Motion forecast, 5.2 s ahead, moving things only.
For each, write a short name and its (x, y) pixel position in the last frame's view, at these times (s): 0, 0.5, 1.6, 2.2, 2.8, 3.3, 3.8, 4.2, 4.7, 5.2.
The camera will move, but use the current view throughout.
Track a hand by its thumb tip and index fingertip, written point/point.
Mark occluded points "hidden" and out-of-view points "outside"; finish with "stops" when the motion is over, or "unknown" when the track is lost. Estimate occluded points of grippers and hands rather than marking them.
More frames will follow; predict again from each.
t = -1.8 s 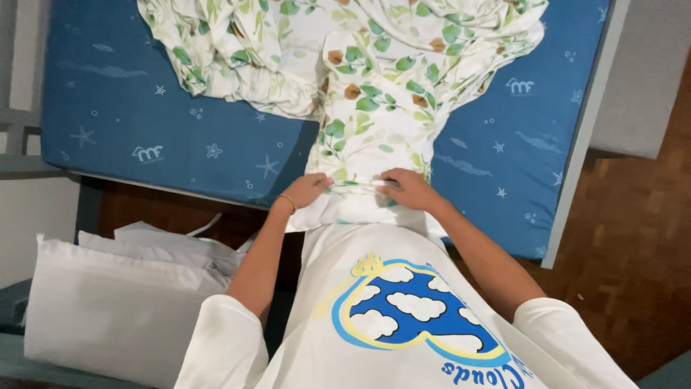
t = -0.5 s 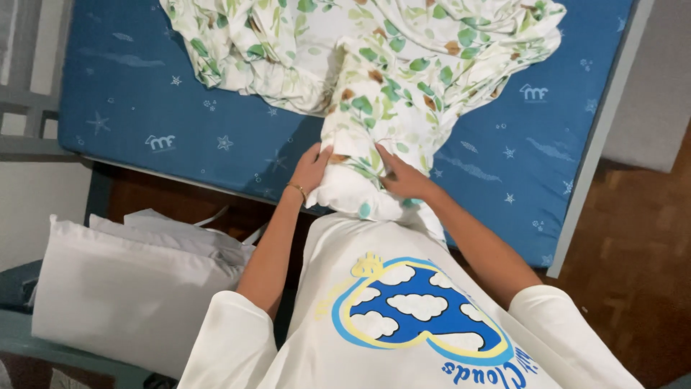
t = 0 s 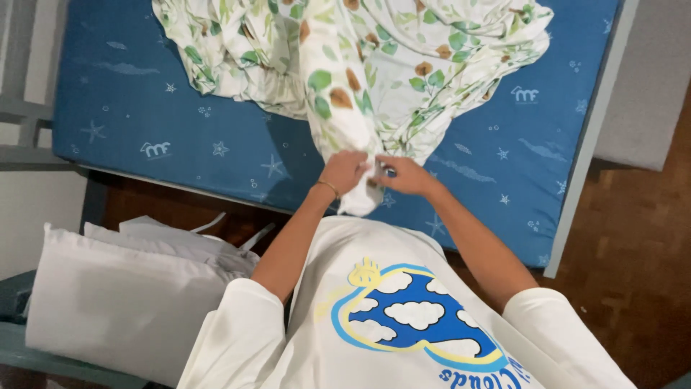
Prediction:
pillow in leaf-print pillowcase: (340, 103) (343, 104) (350, 113) (346, 119) (351, 119) (356, 116) (358, 116) (358, 115) (361, 114) (376, 113)
left hand: (364, 165)/(366, 157) (370, 185)/(358, 171) (365, 188)/(367, 180) (364, 188)/(363, 184) (349, 177)/(345, 167) (362, 166)/(360, 166) (359, 164)/(358, 163) (357, 184)/(357, 166) (348, 181)/(350, 178) (373, 179)/(372, 173)
right hand: (378, 181)/(377, 157) (377, 182)/(371, 164) (380, 196)/(380, 193) (377, 197)/(375, 195) (383, 203)/(378, 196) (376, 201)/(377, 190) (376, 183)/(385, 178) (385, 171)/(389, 169) (392, 169)/(397, 171) (383, 173)/(385, 171)

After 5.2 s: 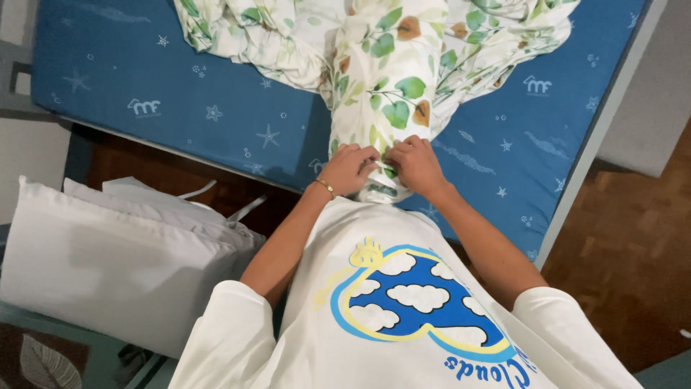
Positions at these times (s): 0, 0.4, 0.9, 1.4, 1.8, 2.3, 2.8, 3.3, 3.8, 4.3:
pillow in leaf-print pillowcase: (384, 97) (371, 100) (374, 99) (378, 97) (386, 98) (382, 111) (381, 111) (386, 110) (386, 111) (376, 112)
left hand: (376, 167)/(376, 160) (364, 168)/(364, 163) (360, 166)/(360, 162) (363, 163)/(364, 159) (354, 135)/(358, 131) (389, 140)/(390, 137) (348, 151)/(350, 150) (369, 164)/(371, 160) (366, 169)/(365, 169) (346, 171)/(346, 173)
right hand: (387, 161)/(389, 160) (375, 180)/(375, 179) (385, 182)/(381, 180) (393, 167)/(390, 166) (410, 150)/(408, 150) (410, 150)/(410, 144) (416, 165)/(416, 159) (404, 174)/(398, 167) (402, 167)/(398, 160) (388, 180)/(386, 175)

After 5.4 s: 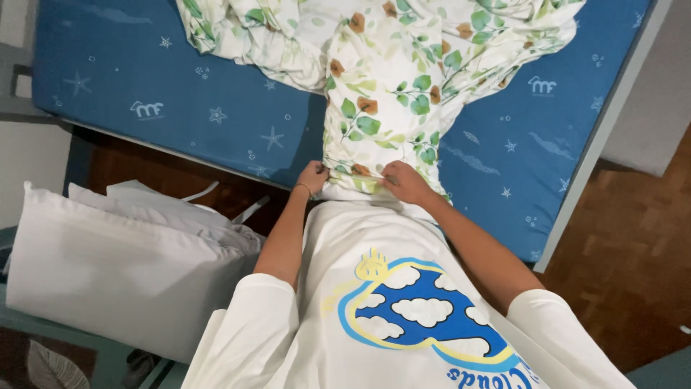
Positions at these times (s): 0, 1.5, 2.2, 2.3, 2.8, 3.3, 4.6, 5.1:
pillow in leaf-print pillowcase: (382, 113) (389, 99) (379, 98) (379, 99) (407, 100) (410, 108) (391, 106) (405, 107)
left hand: (329, 171)/(324, 167) (387, 154)/(384, 150) (372, 150)/(370, 140) (375, 150)/(373, 145) (405, 145)/(407, 144) (397, 198)/(395, 195) (388, 186)/(384, 186) (390, 180)/(390, 178)
right hand: (380, 184)/(382, 178) (409, 150)/(402, 145) (393, 156)/(392, 152) (390, 157)/(389, 154) (420, 157)/(416, 153) (412, 185)/(407, 181) (406, 180)/(401, 174) (396, 192)/(398, 178)

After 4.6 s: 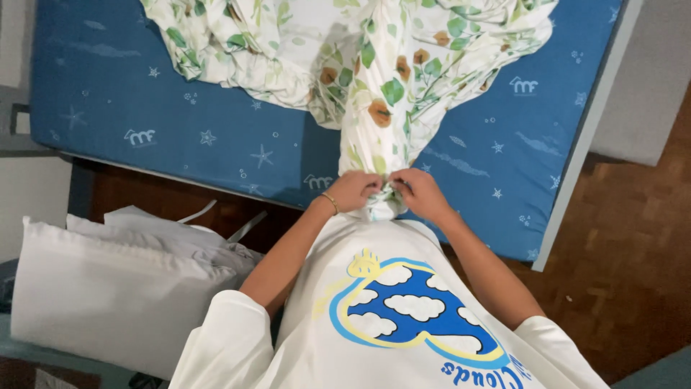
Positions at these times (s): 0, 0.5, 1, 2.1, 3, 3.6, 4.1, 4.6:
pillow in leaf-print pillowcase: (376, 113) (388, 113) (379, 118) (400, 113) (363, 138) (364, 138) (365, 141) (366, 145)
left hand: (379, 191)/(375, 191) (380, 185)/(380, 183) (372, 174)/(372, 174) (360, 162)/(357, 162) (371, 161)/(366, 151) (350, 155)/(344, 153) (345, 176)/(345, 175) (341, 173)/(342, 172)
right hand: (395, 185)/(390, 179) (385, 196)/(387, 183) (385, 210)/(384, 208) (404, 172)/(415, 167) (420, 173)/(422, 172) (397, 166)/(397, 162) (398, 162)/(397, 159) (395, 169)/(393, 167)

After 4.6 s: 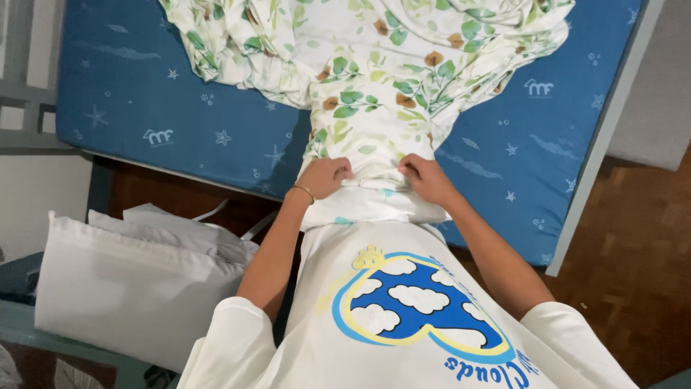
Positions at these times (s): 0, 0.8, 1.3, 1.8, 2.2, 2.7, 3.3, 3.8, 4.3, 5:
pillow in leaf-print pillowcase: (371, 146) (374, 147) (367, 144) (366, 122) (346, 101) (349, 107) (346, 113) stops
left hand: (347, 173)/(348, 173) (359, 189)/(357, 190) (305, 165)/(297, 174) (336, 123)/(333, 114) (373, 135)/(364, 128) (361, 149)/(363, 148) (352, 168)/(348, 165) (352, 175)/(352, 172) (358, 187)/(359, 184) (372, 169)/(374, 169)
right hand: (400, 170)/(398, 168) (394, 177)/(394, 174) (389, 175)/(396, 158) (405, 174)/(410, 148) (386, 176)/(388, 151) (372, 176)/(369, 169) (380, 170)/(381, 167) (376, 160)/(379, 142) (373, 166)/(373, 159) (370, 167)/(371, 162)

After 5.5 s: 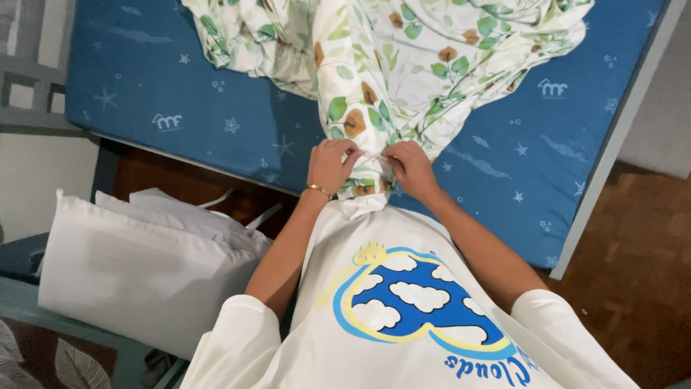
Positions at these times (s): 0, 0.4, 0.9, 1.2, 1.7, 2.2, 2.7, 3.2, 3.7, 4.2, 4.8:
pillow in leaf-print pillowcase: (352, 108) (355, 103) (349, 106) (359, 111) (362, 114) (366, 109) (375, 105) (375, 89) (355, 131) stops
left hand: (361, 152)/(356, 153) (360, 165)/(357, 165) (363, 173)/(362, 173) (364, 198)/(363, 195) (374, 202)/(375, 201) (372, 181)/(371, 179) (361, 186)/(362, 167) (346, 133)/(353, 119) (380, 166)/(378, 159) (386, 170)/(385, 170) (366, 155)/(362, 156)
right hand: (386, 158)/(384, 157) (386, 166)/(384, 163) (381, 183)/(381, 182) (383, 180)/(381, 179) (387, 186)/(389, 186) (389, 171)/(398, 172) (391, 171)/(415, 149) (407, 121)/(407, 111) (416, 159)/(426, 161) (409, 171)/(408, 168) (413, 165)/(412, 164)

